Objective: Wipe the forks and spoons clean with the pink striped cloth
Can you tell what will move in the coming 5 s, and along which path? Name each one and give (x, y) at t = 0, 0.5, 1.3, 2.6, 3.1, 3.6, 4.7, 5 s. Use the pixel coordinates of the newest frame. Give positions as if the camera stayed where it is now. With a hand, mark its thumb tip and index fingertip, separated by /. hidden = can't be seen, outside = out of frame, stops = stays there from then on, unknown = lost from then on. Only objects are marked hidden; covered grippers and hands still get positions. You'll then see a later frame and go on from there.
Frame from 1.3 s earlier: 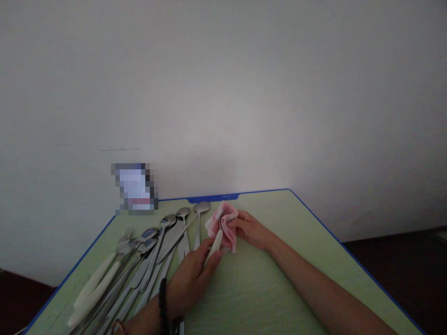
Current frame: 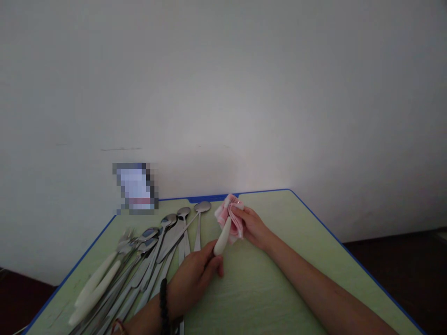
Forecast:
fork with cream handle: (225, 233) (219, 227) (222, 241) (222, 241) (221, 238) (222, 240) (219, 236) (222, 240)
pink striped cloth: (230, 217) (222, 226) (228, 215) (226, 221) (224, 223) (226, 218) (223, 229) (225, 222)
left hand: (222, 255)/(225, 265) (219, 249)/(220, 262) (222, 254)/(214, 281) (224, 257)/(216, 282) (223, 256)/(216, 278) (224, 260)/(216, 281) (221, 256)/(218, 274) (226, 266)/(220, 280)
right hand: (231, 207)/(228, 210) (226, 217)/(221, 217) (231, 206)/(227, 208) (230, 206)/(224, 215) (226, 213)/(222, 215) (228, 208)/(224, 211) (225, 215)/(219, 221) (228, 214)/(223, 215)

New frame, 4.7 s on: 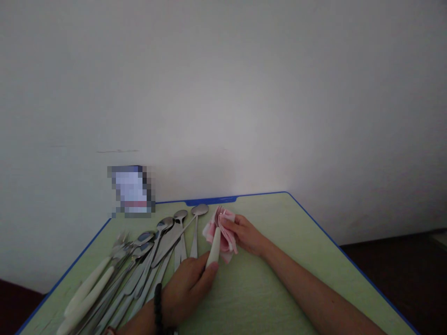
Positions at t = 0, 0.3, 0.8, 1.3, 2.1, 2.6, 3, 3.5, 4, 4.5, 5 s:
fork with cream handle: (217, 240) (219, 245) (215, 240) (217, 239) (221, 243) (216, 242) (213, 242) (214, 240) (216, 232) (212, 226) (213, 227)
pink striped cloth: (221, 233) (222, 226) (223, 228) (233, 227) (226, 219) (224, 219) (227, 227) (228, 226) (228, 223) (229, 220) (228, 219)
left hand: (219, 261)/(215, 279) (223, 271)/(217, 286) (212, 252)/(207, 280) (218, 256)/(219, 254) (217, 254)/(219, 252) unknown
right hand: (223, 218)/(217, 225) (225, 217)/(221, 218) (230, 209)/(221, 214) (232, 204)/(224, 211) (237, 202)/(226, 199) (238, 205)/(226, 205) (226, 218)/(220, 217) (224, 216)/(219, 216) (227, 210)/(222, 210) (228, 208)/(222, 207) (228, 205)/(222, 206)

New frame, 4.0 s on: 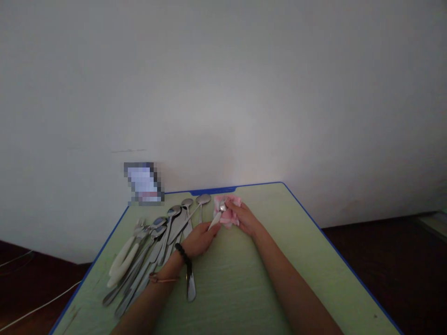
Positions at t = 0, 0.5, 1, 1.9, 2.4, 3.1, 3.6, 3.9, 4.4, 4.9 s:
pink striped cloth: (227, 210) (228, 208) (227, 207) (228, 204) (230, 199) (224, 200) (228, 203) (229, 200) (225, 200) (221, 204)
left hand: (220, 222)/(216, 237) (218, 221)/(218, 226) (216, 219)/(216, 229) (213, 216)/(217, 218) (216, 216)/(220, 221) (217, 219)/(221, 225) (222, 228)/(219, 237) (218, 221)/(220, 227) (214, 215)/(218, 215) (216, 218)/(219, 215)
right hand: (226, 200)/(222, 200) (227, 198)/(222, 197) (227, 196)/(222, 197) (235, 190)/(226, 193) (237, 189)/(230, 189) (227, 202)/(224, 197) (226, 197)/(222, 200) (230, 191)/(226, 195) (230, 196)/(225, 195) (223, 205)/(221, 195)

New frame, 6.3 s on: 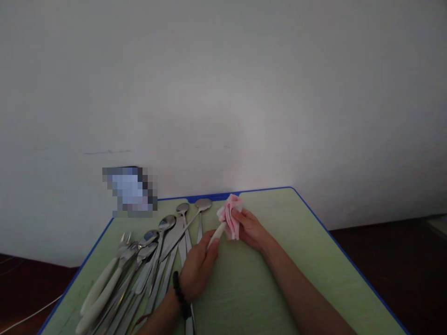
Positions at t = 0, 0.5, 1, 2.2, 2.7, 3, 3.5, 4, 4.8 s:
pink striped cloth: (230, 216) (232, 211) (228, 215) (231, 211) (224, 224) (228, 217) (222, 222) (221, 219) (232, 216)
left hand: (217, 238)/(223, 233) (216, 234)/(221, 234) (210, 229)/(220, 231) (226, 244)/(223, 256) (228, 245)/(232, 252) (229, 248)/(231, 257) (227, 246)/(225, 262) (225, 239)/(222, 256) (223, 238)/(229, 244)
right hand: (233, 209)/(225, 214) (240, 199)/(233, 198) (237, 201)/(227, 204) (233, 206)/(230, 204) (227, 216)/(221, 218) (228, 214)/(226, 208) (225, 209)/(220, 216) (227, 210)/(219, 210) (235, 202)/(230, 206)

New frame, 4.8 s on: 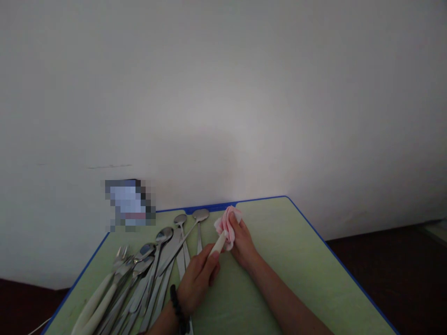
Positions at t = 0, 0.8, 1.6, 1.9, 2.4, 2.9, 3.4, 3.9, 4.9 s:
pink striped cloth: (228, 226) (225, 231) (221, 227) (218, 233) (219, 231) (218, 238) (222, 229) (225, 228) (218, 237)
left hand: (219, 249)/(225, 255) (219, 251)/(224, 256) (221, 252)/(224, 256) (221, 250)/(222, 260) (219, 249)/(221, 262) (221, 252)/(220, 267) (218, 252)/(221, 266) (216, 252)/(222, 258) (217, 250)/(218, 263)
right hand: (230, 213)/(226, 217) (223, 219)/(214, 222) (225, 216)/(220, 221) (220, 224)/(216, 225) (221, 220)/(218, 223) (222, 227)/(217, 230) (229, 215)/(220, 217) (227, 216)/(223, 220) (221, 230)/(215, 230)

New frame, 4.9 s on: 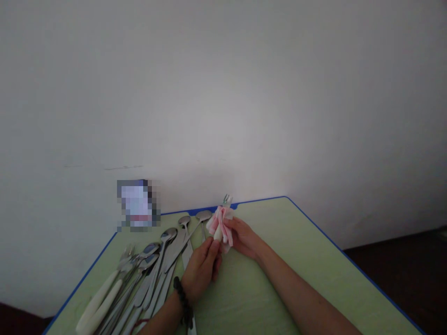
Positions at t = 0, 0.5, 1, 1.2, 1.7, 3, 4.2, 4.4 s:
right hand: (223, 220)/(218, 222) (222, 225)/(217, 224) (223, 228)/(217, 227) (222, 229)/(217, 227) (222, 232)/(216, 229) (222, 235)/(216, 232) (226, 213)/(224, 215) (225, 213)/(222, 222)

